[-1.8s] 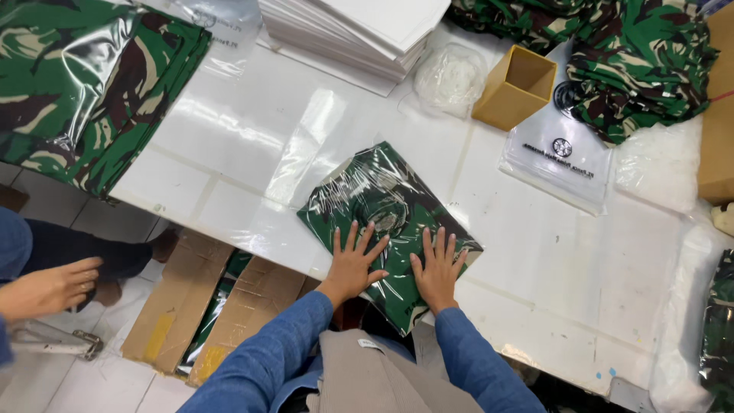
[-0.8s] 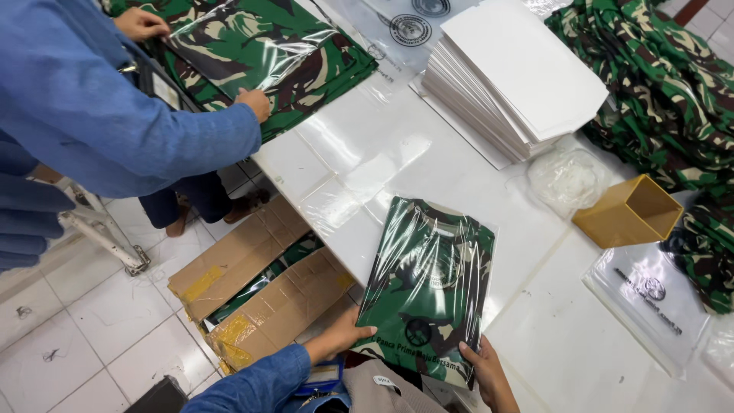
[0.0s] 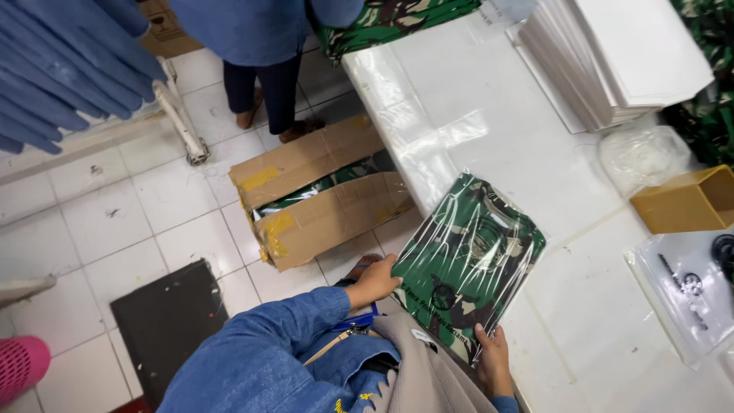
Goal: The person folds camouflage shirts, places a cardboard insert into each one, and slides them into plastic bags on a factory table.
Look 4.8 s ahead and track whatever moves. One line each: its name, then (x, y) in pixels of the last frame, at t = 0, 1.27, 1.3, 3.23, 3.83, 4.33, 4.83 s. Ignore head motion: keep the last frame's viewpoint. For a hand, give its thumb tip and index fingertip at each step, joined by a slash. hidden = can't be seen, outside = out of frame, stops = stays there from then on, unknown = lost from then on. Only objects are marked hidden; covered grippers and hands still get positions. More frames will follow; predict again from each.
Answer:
camouflage shirt in clear plastic bag: (468, 264) (490, 267) (489, 266) outside outside stops
left hand: (401, 286)/(398, 267) (406, 264)/(383, 233) (409, 262)/(383, 232) (525, 274)/(544, 246) (519, 264)/(530, 230) (481, 333)/(495, 326) outside
right hand: (479, 330)/(483, 324) (479, 339)/(490, 329) (482, 340)/(492, 329) outside (495, 396)/(526, 395) outside outside

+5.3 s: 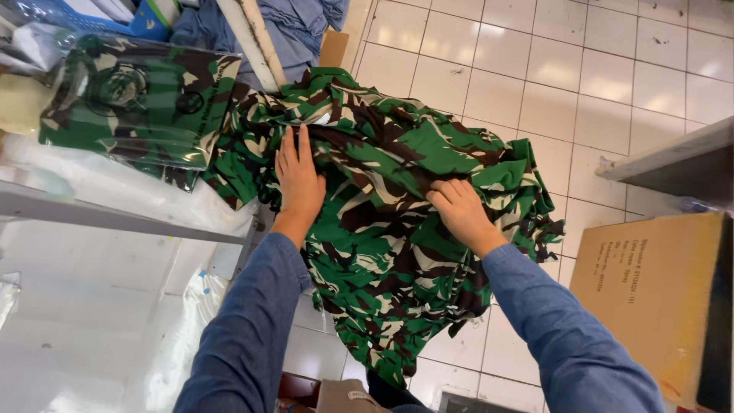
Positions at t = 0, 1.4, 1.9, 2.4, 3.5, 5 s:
bunch of camouflage shirts: (396, 212) (373, 199) (368, 219) (372, 210) (389, 188) (444, 384)
left hand: (317, 179)/(304, 133) (293, 138)/(269, 106) (292, 154)/(287, 139) (284, 160)/(271, 147) (325, 108)/(319, 96) outside/(315, 387)
right hand: (434, 200)/(433, 203) (382, 136)/(373, 110) (424, 205)/(400, 174) (390, 165)/(383, 140) (399, 190)/(393, 179) outside/(664, 377)

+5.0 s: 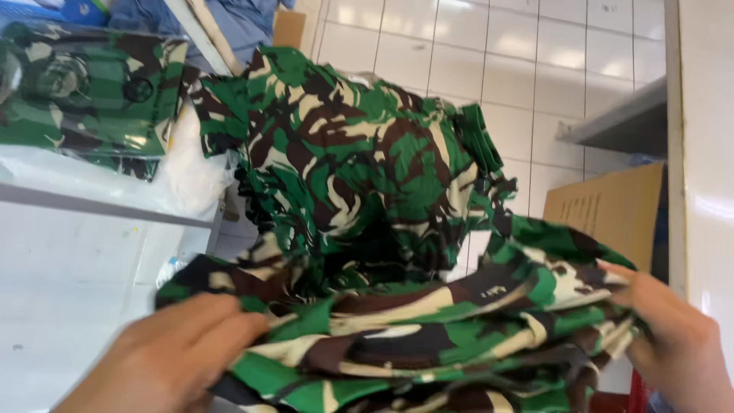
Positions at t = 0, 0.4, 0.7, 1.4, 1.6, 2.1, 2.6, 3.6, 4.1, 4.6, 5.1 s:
bunch of camouflage shirts: (413, 333) (395, 194) (362, 156) (364, 137) (349, 129) (315, 183) (305, 183) outside outside outside outside
left hand: (268, 389)/(280, 333) (197, 126)/(227, 107) (297, 62)/(291, 58) (289, 61)/(286, 50) (231, 101)/(238, 94) (217, 115)/(222, 129) (250, 156)/(241, 162) unknown
right hand: (607, 324)/(590, 294) (579, 140)/(572, 98) (418, 91)/(425, 87) (433, 91)/(440, 79) (463, 179)/(454, 191) (399, 269)/(373, 221) (371, 196)/(359, 138) outside outside unknown

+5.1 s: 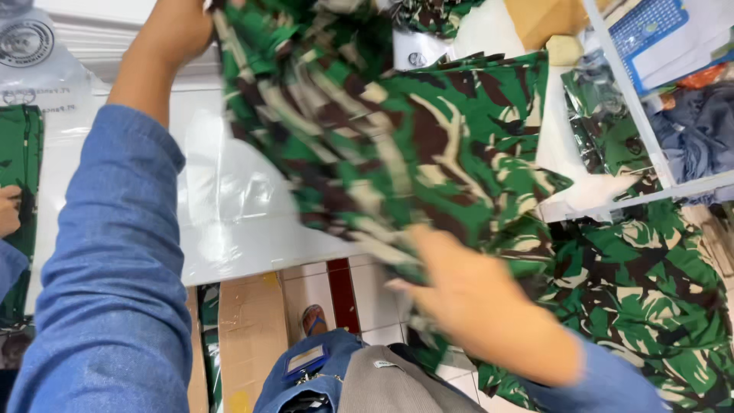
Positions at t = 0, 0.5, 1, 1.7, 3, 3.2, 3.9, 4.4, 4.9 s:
bunch of camouflage shirts: (401, 149) (276, 174) (309, 112) (286, 138) (314, 88) (341, 71) (353, 122) (297, 143) (247, 148)
left hand: (220, 48)/(228, 37) (246, 252)/(226, 228) (202, 256)/(179, 244) (202, 313)/(195, 320) (296, 146)/(281, 138) (314, 88)/(288, 69) (286, 248)/(266, 219) (232, 247)/(191, 241) (201, 269)/(188, 267)
right hand: (416, 311)/(414, 253) (426, 230)/(432, 205) (433, 145)/(450, 114) (408, 146)/(415, 126) (439, 239)/(436, 218) (456, 229)/(449, 221) (485, 239)/(497, 237) (422, 192)/(426, 172) (332, 146)/(332, 126)

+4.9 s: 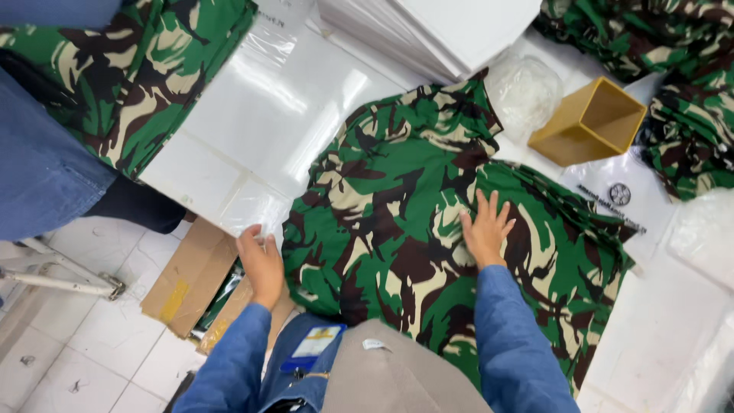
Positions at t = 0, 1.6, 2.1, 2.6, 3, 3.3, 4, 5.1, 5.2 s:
bunch of camouflage shirts: (442, 241) (442, 241) (442, 241) (442, 241) (442, 241) (442, 241) (442, 241) (481, 234) (483, 237)
white cardboard insert: (473, 25) outside outside (403, 81) (429, 296) (473, 266) (403, 211) (393, 199) (394, 203)
right hand: (463, 218)/(479, 200) (444, 70)/(463, 31) (466, 48)/(461, 46) (370, 209)/(357, 165) (524, 302)/(523, 284) (526, 311)/(545, 310) (458, 260)/(470, 263) (303, 231)/(329, 179) (304, 232)/(330, 179)

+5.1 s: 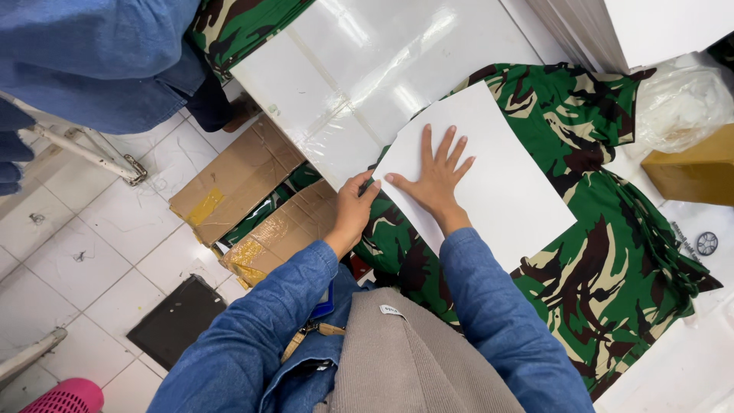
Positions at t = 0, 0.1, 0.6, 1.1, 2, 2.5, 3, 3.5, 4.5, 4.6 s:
bunch of camouflage shirts: (556, 241) (554, 241) (538, 237) (581, 246) (589, 297) (612, 305) (652, 277) (578, 202) (609, 217) (612, 217)
white cardboard insert: (482, 178) (481, 182) (476, 178) (465, 175) stops
left hand: (379, 189)/(379, 178) (376, 192)/(376, 179) (393, 210)/(401, 209) (422, 216)/(440, 185) (461, 216)/(462, 168) (458, 208)/(460, 167) (464, 207)/(460, 164) (443, 206)/(489, 149) (490, 110)/(488, 104) (489, 107)/(490, 99)
right hand: (385, 183)/(427, 135) (384, 184)/(428, 136) (389, 186)/(429, 137) (404, 249)/(418, 209) (552, 392)/(552, 376) (597, 380)/(593, 390) (489, 207)/(495, 185) (593, 99)/(625, 93) (444, 191)/(460, 182) (439, 194)/(460, 184)

